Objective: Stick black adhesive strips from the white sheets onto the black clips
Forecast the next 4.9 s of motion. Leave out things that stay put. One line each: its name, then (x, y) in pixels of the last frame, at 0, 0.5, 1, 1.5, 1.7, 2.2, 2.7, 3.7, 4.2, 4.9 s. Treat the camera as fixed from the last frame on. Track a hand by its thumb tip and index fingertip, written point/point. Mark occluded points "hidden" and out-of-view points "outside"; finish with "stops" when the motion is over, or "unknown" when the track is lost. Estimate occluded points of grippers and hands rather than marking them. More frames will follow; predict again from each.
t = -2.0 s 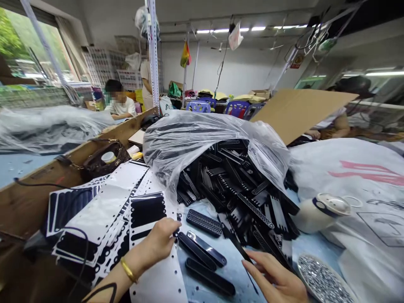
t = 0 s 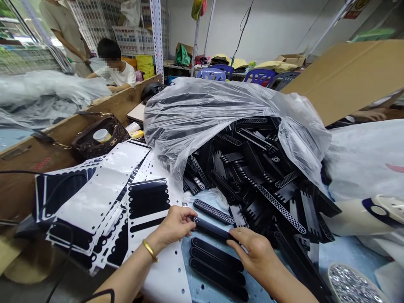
left hand: (196, 226)/(199, 220) (195, 226)/(199, 219) (196, 225)/(199, 219) (196, 224)/(199, 220) (194, 225)/(198, 220) (198, 226)/(199, 220) (199, 215)/(197, 220) (201, 219)/(199, 221) stops
right hand: (231, 236)/(224, 237) (229, 237)/(224, 240) (228, 237)/(226, 242) (228, 238)/(227, 243) (228, 237)/(228, 245) (229, 238)/(228, 245) (228, 237)/(228, 245) (229, 238)/(227, 246) (228, 239)/(222, 236) (228, 240)/(221, 238)

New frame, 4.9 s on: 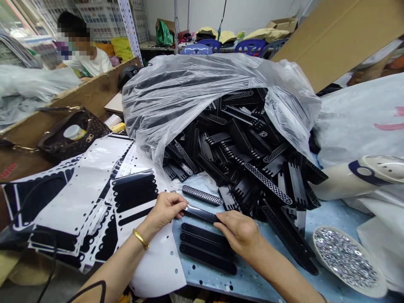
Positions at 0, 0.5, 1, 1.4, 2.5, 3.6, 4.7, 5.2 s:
black adhesive strip: (201, 214) (204, 216) (212, 219) (212, 219) (211, 216) (202, 219) (207, 214) (206, 213)
long black plastic clip: (201, 216) (204, 218) (212, 220) (212, 221) (211, 219) (204, 223) (208, 218) (206, 217)
left hand: (191, 204)/(188, 207) (186, 204)/(189, 205) (205, 222)/(208, 223) (204, 220)/(207, 223) (206, 219)/(204, 222) (190, 206)/(194, 212) stops
right hand: (218, 220)/(211, 219) (234, 231)/(229, 223) (222, 224)/(220, 228) (225, 222)/(220, 227) unknown

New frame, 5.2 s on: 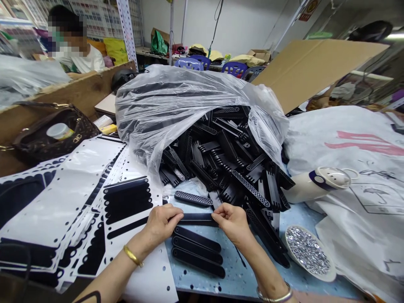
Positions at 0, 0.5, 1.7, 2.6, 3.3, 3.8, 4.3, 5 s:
black adhesive strip: (196, 217) (196, 217) (196, 218) (197, 219) (197, 218) (198, 221) (196, 224) (204, 225)
long black plastic clip: (196, 221) (196, 220) (196, 223) (197, 223) (197, 222) (198, 224) (196, 227) (204, 227)
left hand: (180, 213)/(184, 218) (180, 214)/(184, 218) (181, 214)/(185, 218) (181, 214)/(185, 218) (181, 214)/(185, 219) (181, 214)/(185, 218) (181, 216)/(186, 219) (204, 225)/(189, 215)
right hand: (213, 214)/(214, 217) (213, 214)/(215, 218) (214, 217)/(215, 221) (214, 218)/(217, 223) (212, 218)/(213, 217) (218, 216)/(218, 222) (210, 224)/(210, 226) (211, 224)/(208, 229)

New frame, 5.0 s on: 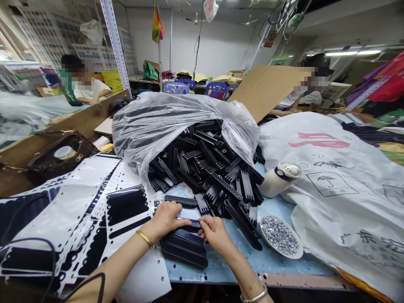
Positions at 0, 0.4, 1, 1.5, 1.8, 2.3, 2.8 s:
black adhesive strip: (191, 222) (183, 221) (188, 223) (189, 223) (185, 222) (179, 226) (179, 226)
long black plastic clip: (191, 224) (183, 223) (188, 224) (189, 225) (185, 224) (178, 228) (178, 228)
left hand: (191, 223)/(179, 217) (174, 213)/(175, 210) (185, 227)/(191, 219) (186, 227)/(188, 225) (189, 218)/(184, 220) (156, 212)/(161, 212) (105, 239)/(108, 229)
right hand: (198, 222)/(196, 227) (204, 215)/(202, 218) (192, 221)/(195, 226) (194, 218)/(195, 228) (189, 220)/(196, 237) (198, 218)/(205, 229) unknown

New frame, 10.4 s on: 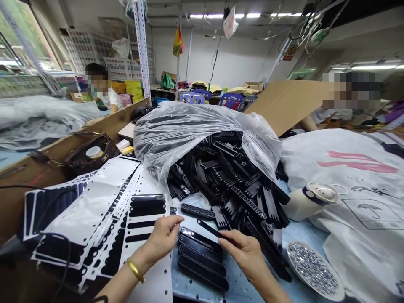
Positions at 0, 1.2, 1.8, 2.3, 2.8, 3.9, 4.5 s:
long black plastic clip: (198, 212) (197, 224) (194, 224) stops
black adhesive strip: (211, 230) (196, 221) (194, 222) stops
left hand: (180, 226)/(187, 226) (181, 223)/(185, 219) (180, 222)/(185, 219) (181, 222)/(184, 219) (181, 222)/(184, 219) (183, 216)/(183, 218) (185, 215)/(181, 220)
right hand: (219, 239)/(216, 237) (206, 224)/(203, 222) (203, 225)/(200, 225) (204, 226)/(200, 226) (204, 226)/(200, 228) (204, 226)/(200, 229) (203, 229)/(199, 228)

